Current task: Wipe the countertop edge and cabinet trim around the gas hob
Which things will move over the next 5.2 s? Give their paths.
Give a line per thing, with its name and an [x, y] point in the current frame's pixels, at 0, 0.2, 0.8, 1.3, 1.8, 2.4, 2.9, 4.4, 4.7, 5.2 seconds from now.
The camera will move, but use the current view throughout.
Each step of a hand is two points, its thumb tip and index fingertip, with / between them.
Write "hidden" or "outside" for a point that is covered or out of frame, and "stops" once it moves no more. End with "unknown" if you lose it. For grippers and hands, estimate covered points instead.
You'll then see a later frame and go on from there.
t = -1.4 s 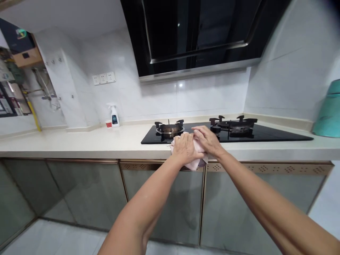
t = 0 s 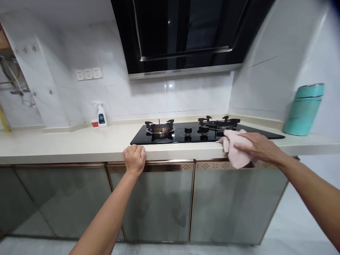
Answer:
pink cleaning cloth: [238, 148] [239, 146] [151, 152] [220, 146] [229, 144] [154, 150] [225, 146] [231, 142] [219, 142] [186, 145]
right hand: [230, 145]/[231, 138] [234, 136]/[233, 134] [142, 146]/[145, 141] [220, 135]/[217, 133] [227, 137]/[228, 134] [147, 146]/[148, 140] [223, 137]/[222, 134] [228, 131]/[228, 131] [213, 133]/[214, 132] [178, 141]/[179, 138]

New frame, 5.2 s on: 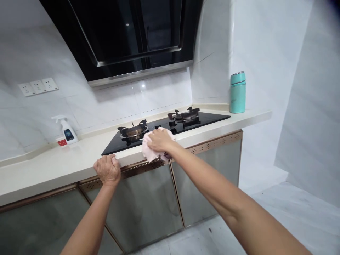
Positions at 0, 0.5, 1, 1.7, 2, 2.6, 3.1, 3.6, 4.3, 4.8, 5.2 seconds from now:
pink cleaning cloth: [157, 144] [138, 153] [190, 134] [168, 142] [129, 155] [185, 136] [203, 134] [144, 153] [179, 141] [204, 136] [153, 150]
right hand: [148, 142]/[150, 139] [132, 149]/[131, 142] [189, 127]/[186, 125] [162, 146]/[166, 138] [123, 166]/[121, 153] [190, 147]/[182, 132] [201, 143]/[197, 130] [136, 163]/[135, 149] [178, 151]/[173, 134] [197, 144]/[195, 131] [143, 162]/[142, 145]

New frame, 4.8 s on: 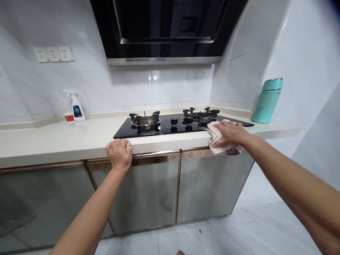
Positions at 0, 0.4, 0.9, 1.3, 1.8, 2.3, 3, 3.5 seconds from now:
pink cleaning cloth: [222, 137] [167, 142] [140, 145] [146, 144] [155, 144] [94, 154] [119, 151] [156, 146]
left hand: [128, 144]/[129, 144] [130, 143]/[130, 144] [131, 145]/[125, 136] [143, 153]/[140, 134] [161, 156]/[157, 134] [92, 165]/[90, 142] [123, 162]/[118, 140] [159, 156]/[156, 138]
right hand: [212, 145]/[212, 131] [155, 152]/[155, 135] [131, 155]/[128, 138] [166, 130]/[166, 131] [172, 133]/[171, 133] [172, 135]/[170, 133] [172, 132]/[169, 134] [174, 133]/[171, 134]

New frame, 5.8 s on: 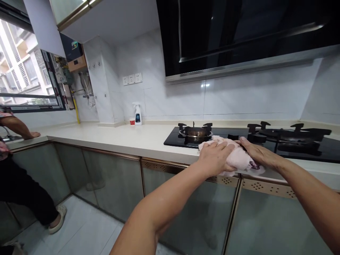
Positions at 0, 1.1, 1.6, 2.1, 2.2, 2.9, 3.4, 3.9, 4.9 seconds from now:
pink cleaning cloth: [232, 157] [146, 151] [230, 161] [205, 158] [182, 155] [157, 151] [246, 162] [183, 154] [206, 158]
left hand: [235, 168]/[233, 147] [150, 156]/[145, 141] [231, 173]/[225, 153] [202, 169]/[200, 148] [180, 166]/[179, 145] [162, 151]/[155, 141] [249, 173]/[239, 151] [177, 163]/[178, 144] [208, 169]/[202, 147]

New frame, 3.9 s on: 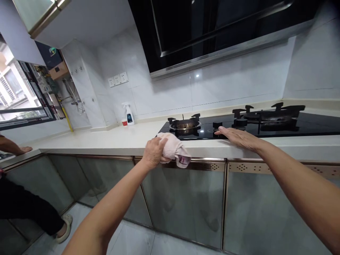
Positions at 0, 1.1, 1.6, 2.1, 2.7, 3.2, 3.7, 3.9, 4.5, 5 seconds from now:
pink cleaning cloth: [172, 149] [193, 150] [219, 152] [217, 151] [196, 151] [177, 146] [339, 137] outside [168, 148] [177, 146]
left hand: [168, 158]/[166, 140] [196, 159]/[189, 139] [217, 164]/[212, 137] [158, 139]/[156, 140] [161, 139]/[158, 141] [156, 137]/[155, 137] [156, 137]/[156, 136] [158, 137]/[156, 136] [155, 140]/[155, 136] [155, 138]/[155, 137]
right hand: [218, 128]/[214, 135] [216, 127]/[211, 134] [214, 132]/[213, 135] [216, 133]/[217, 129] [188, 144]/[190, 135] [171, 141]/[172, 133] outside outside [167, 160]/[165, 140] [181, 158]/[176, 140]

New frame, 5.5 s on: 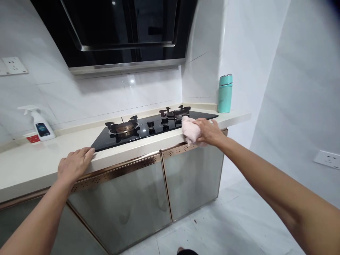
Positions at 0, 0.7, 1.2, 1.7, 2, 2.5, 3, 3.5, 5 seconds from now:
pink cleaning cloth: [192, 130] [155, 144] [114, 158] [180, 132] [182, 126] [126, 151] [108, 156] [114, 155] [46, 177]
left hand: [91, 152]/[91, 150] [94, 150]/[93, 151] [88, 154]/[91, 154] [92, 152]/[92, 152] [93, 151]/[93, 152] [91, 148]/[94, 149] [90, 147]/[90, 147] [105, 150]/[101, 145] [46, 173]/[36, 169]
right hand: [194, 140]/[191, 124] [146, 152]/[145, 132] [97, 157]/[99, 145] [174, 127]/[173, 125] [177, 122]/[184, 119] [110, 148]/[118, 141] [129, 145]/[127, 142] [145, 141]/[145, 137] [148, 141]/[148, 137]

